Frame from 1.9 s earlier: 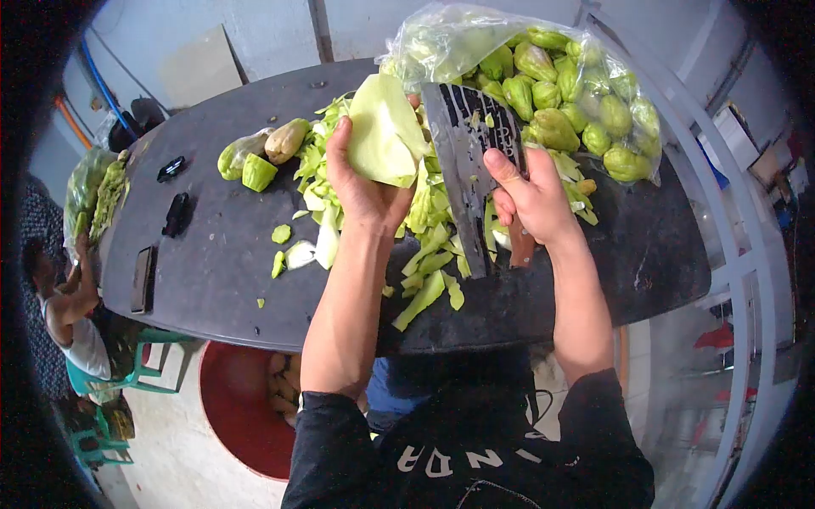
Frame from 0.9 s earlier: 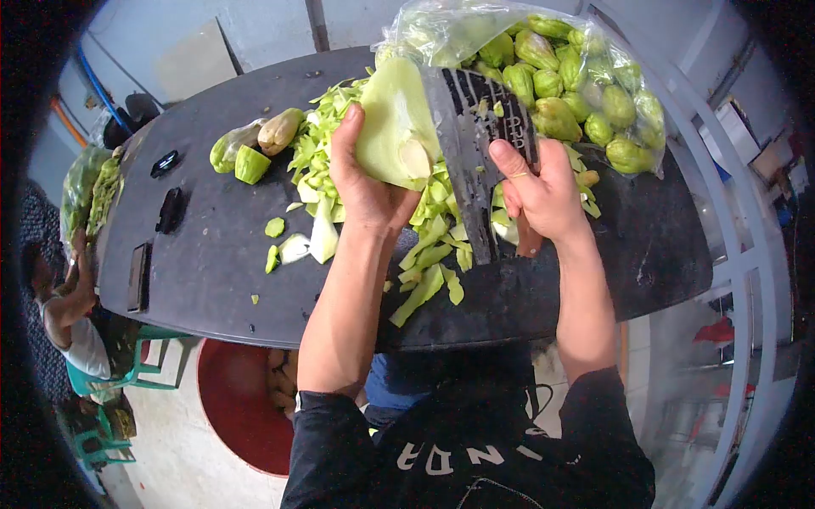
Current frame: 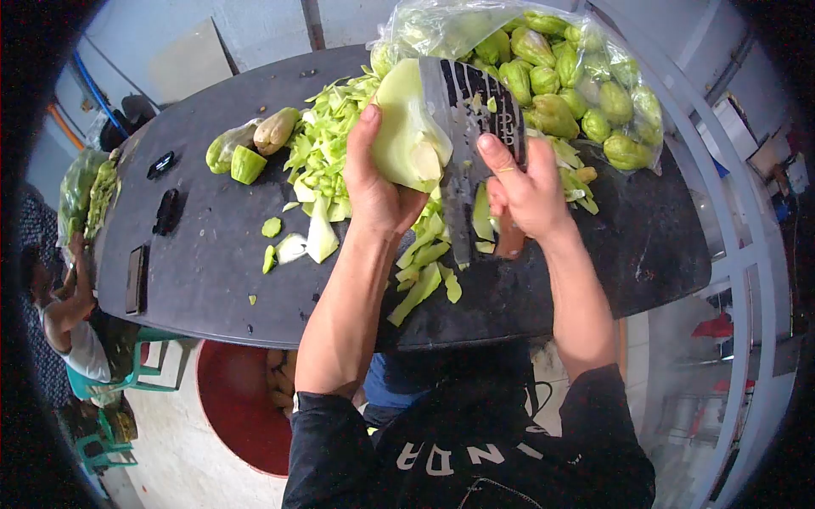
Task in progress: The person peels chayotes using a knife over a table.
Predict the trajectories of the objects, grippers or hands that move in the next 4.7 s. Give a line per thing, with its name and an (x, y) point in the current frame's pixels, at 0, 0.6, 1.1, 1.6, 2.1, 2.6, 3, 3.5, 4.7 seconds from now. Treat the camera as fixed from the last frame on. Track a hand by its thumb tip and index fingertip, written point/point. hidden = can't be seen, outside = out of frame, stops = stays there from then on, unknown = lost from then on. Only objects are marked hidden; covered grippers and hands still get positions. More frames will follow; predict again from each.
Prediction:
cleaver with wooden handle: (474, 143) (477, 148) (487, 118) (344, 193) (349, 180) (350, 173) (354, 183) (354, 161) (353, 154)
peeled chayote half: (407, 127) (422, 139) (392, 133) (320, 130) (324, 126) (334, 121) (325, 127) (344, 127) (350, 119)
left hand: (369, 105)/(413, 85) (385, 103)/(431, 98) (349, 101)/(397, 85) (263, 142)/(291, 97) (267, 139)/(304, 92) (269, 126)/(323, 86) (267, 134)/(315, 94) (285, 123)/(340, 92) (286, 111)/(342, 81)
right hand: (482, 137)/(493, 176) (480, 136)/(490, 165) (497, 105)/(502, 124) (400, 223)/(399, 222) (397, 211)/(399, 202) (402, 208)/(405, 194) (403, 217)/(406, 204) (407, 203)/(402, 190) (407, 195)/(402, 182)

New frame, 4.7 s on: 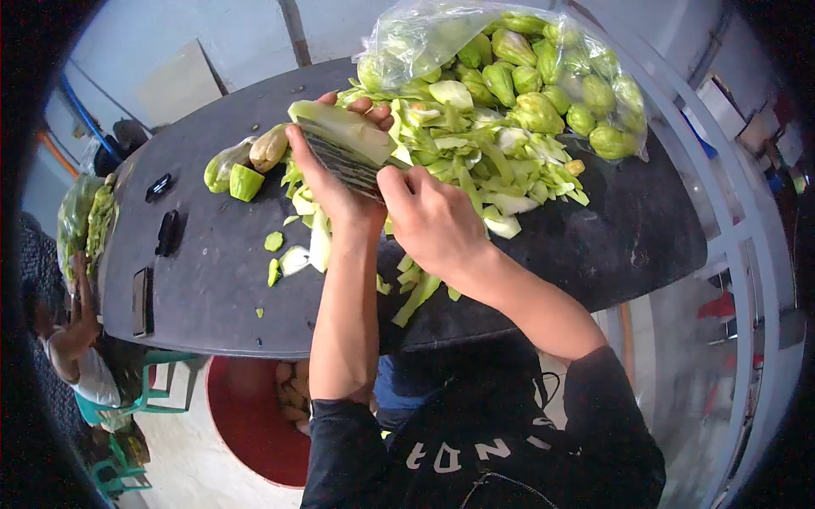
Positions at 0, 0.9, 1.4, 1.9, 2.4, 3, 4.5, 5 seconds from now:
cleaver with wooden handle: (349, 165) (415, 121) (450, 141) (521, 107) (590, 106) (590, 115) (494, 119) (428, 169)
peeled chayote half: (344, 132) (358, 132) (347, 142) (280, 222) (232, 397) hidden hidden hidden
peeled chayote half: (451, 93) (451, 93) (451, 93) (451, 93) (451, 93) (451, 93) (356, 106) (350, 137)
left hand: (284, 129)/(334, 97) (362, 146)/(359, 88) (318, 118)/(349, 94) (299, 214)/(273, 182) (233, 380)/(223, 379) (356, 343)/(362, 316) (330, 83)/(361, 78) (327, 126)/(350, 110)
right hand: (402, 200)/(397, 188) (435, 137)/(439, 127) (457, 144)/(474, 154) (529, 110)/(537, 129) (590, 104)/(595, 119) (590, 115)/(587, 105) (507, 135)/(506, 138) (444, 159)/(445, 176)

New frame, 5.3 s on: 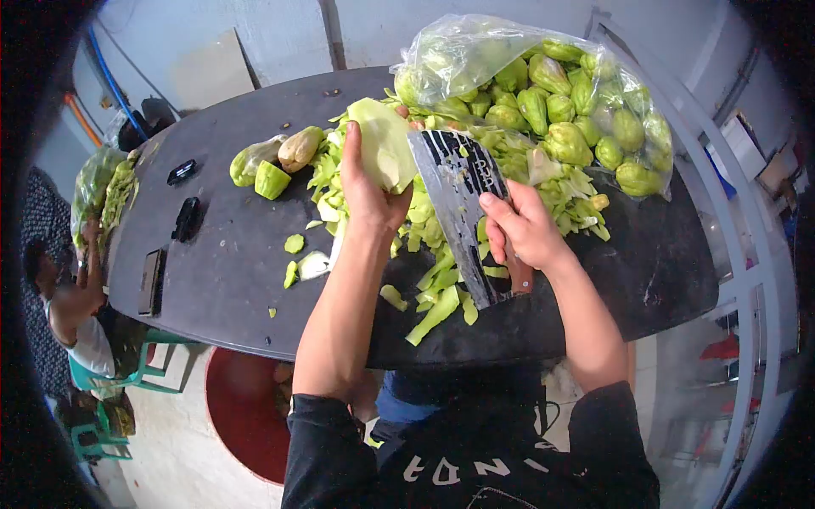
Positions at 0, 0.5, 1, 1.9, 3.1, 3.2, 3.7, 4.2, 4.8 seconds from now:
cleaver with wooden handle: (465, 201) (480, 187) (491, 180) (364, 213) (370, 202) (369, 191) (399, 162) (455, 122) (437, 181)
peeled chayote half: (385, 146) (427, 159) (442, 169) (329, 156) (341, 152) (356, 151) (370, 151) (391, 156) (424, 137)
left hand: (348, 124)/(387, 109) (396, 139)/(432, 130) (414, 144)/(450, 142) (276, 161)/(299, 122) (285, 166)/(315, 120) (297, 159)/(334, 119) (330, 131)/(361, 103) (347, 127)/(398, 109) (445, 157)/(419, 123)
right hand: (482, 195)/(485, 212) (494, 186)/(502, 209) (504, 178)/(507, 203) (416, 246)/(415, 236) (410, 235)/(415, 224) (412, 231)/(418, 220) (441, 200)/(444, 186) (481, 158)/(488, 152) (487, 196)/(489, 192)

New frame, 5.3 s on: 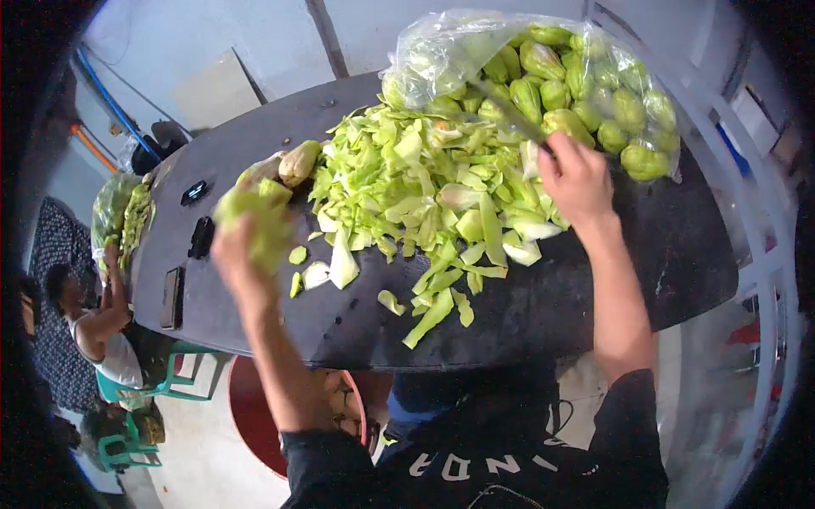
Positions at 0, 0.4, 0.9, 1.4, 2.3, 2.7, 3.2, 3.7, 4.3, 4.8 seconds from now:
cleaver with wooden handle: (509, 112) (592, 94) (640, 119) (663, 140) (671, 129) (665, 121) (453, 177) (463, 125) (404, 183) (384, 223)
whole green chayote: (565, 126) (565, 126) (565, 126) (565, 126) (583, 137) (577, 121) (418, 137) (374, 169) (360, 160) (377, 159)
pile of chayote peels: (423, 178) (423, 178) (423, 178) (456, 183) (445, 149) stops
left hand: (238, 214)/(248, 187) (294, 384)/(300, 392) (332, 373)/(336, 364) (434, 241)/(418, 179) (574, 152)/(581, 117) (576, 149)/(563, 104) (457, 212)/(431, 137) (395, 202)/(370, 147) (340, 176)/(373, 169) (329, 184)/(396, 174)
right hand: (544, 154)/(550, 146) (595, 125)/(608, 135) (623, 129)/(635, 143) (657, 136)/(661, 152) (663, 142)/(666, 157) (658, 140)/(665, 152) (509, 201)/(519, 202) (494, 146)/(499, 138) (454, 194)/(457, 191) (445, 223)/(436, 217)

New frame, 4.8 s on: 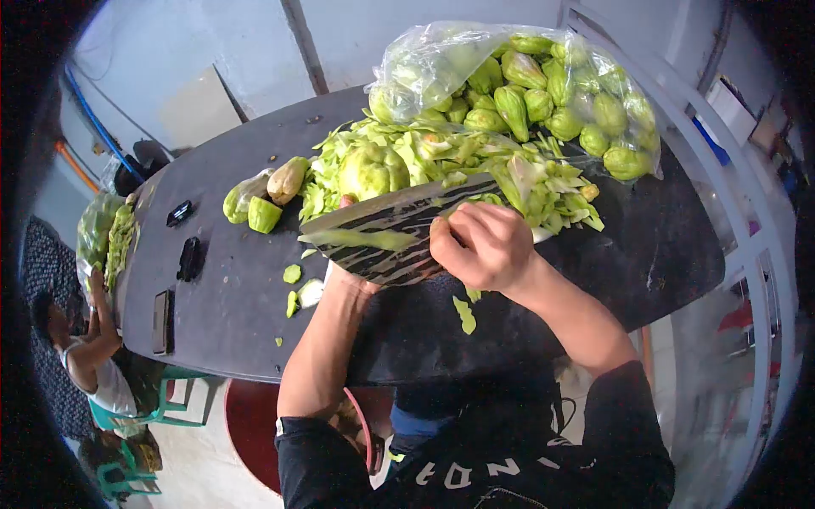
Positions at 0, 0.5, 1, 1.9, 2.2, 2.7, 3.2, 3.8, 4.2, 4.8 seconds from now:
cleaver with wooden handle: (388, 235) (401, 208) (419, 185) (442, 156) (387, 241) (439, 151) (423, 196) (401, 254) (404, 223) (465, 142)
whole green chayote: (373, 173) (382, 196) (345, 201) (386, 196) (381, 189) (384, 196) (382, 219) (376, 205) (375, 216) (369, 197)
left hand: (328, 199)/(393, 187) (346, 196)/(400, 200) (340, 220)/(367, 172) (412, 222)/(370, 165) (404, 222)/(365, 169) (408, 221)/(365, 168) (410, 235)/(347, 179) (394, 217)/(346, 177) (394, 239)/(338, 187) (408, 217)/(351, 169)
right hand: (448, 233)/(441, 227) (455, 206)/(462, 207) (475, 201)/(480, 196) (483, 182)/(489, 176) (439, 242)/(440, 237) (478, 180)/(484, 172) (472, 218)/(478, 207) (458, 254)/(462, 249) (470, 231)/(476, 227) (481, 168)/(494, 166)

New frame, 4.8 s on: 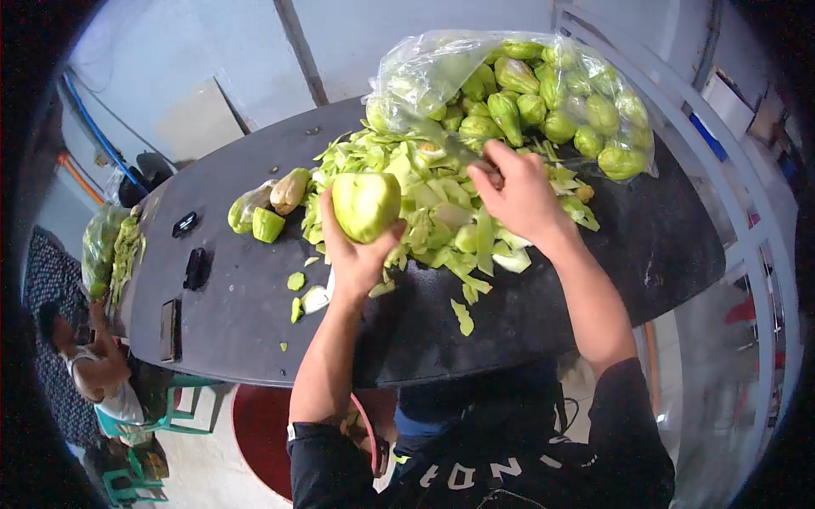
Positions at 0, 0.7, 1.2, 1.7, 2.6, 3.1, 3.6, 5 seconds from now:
cleaver with wooden handle: (456, 150) (368, 253) (360, 250) (371, 234) (387, 226) (381, 245) (396, 223) (375, 247)
whole green chayote: (365, 206) (327, 212) (337, 211) (327, 214) (338, 228) (340, 214) (350, 238) (339, 216)
left hand: (403, 224)/(348, 180) (287, 204)/(329, 188) (290, 215)/(338, 187) (284, 215)/(326, 187) (288, 208)/(344, 174) (286, 212)/(341, 175) (298, 216)/(348, 172) (291, 222)/(346, 188)
right hand: (472, 175)/(484, 172) (417, 253)/(415, 244) (408, 249)/(405, 244) (419, 236)/(419, 232) (436, 235)/(439, 237) (434, 248)/(439, 249) (447, 233)/(451, 232) (415, 254)/(418, 247)

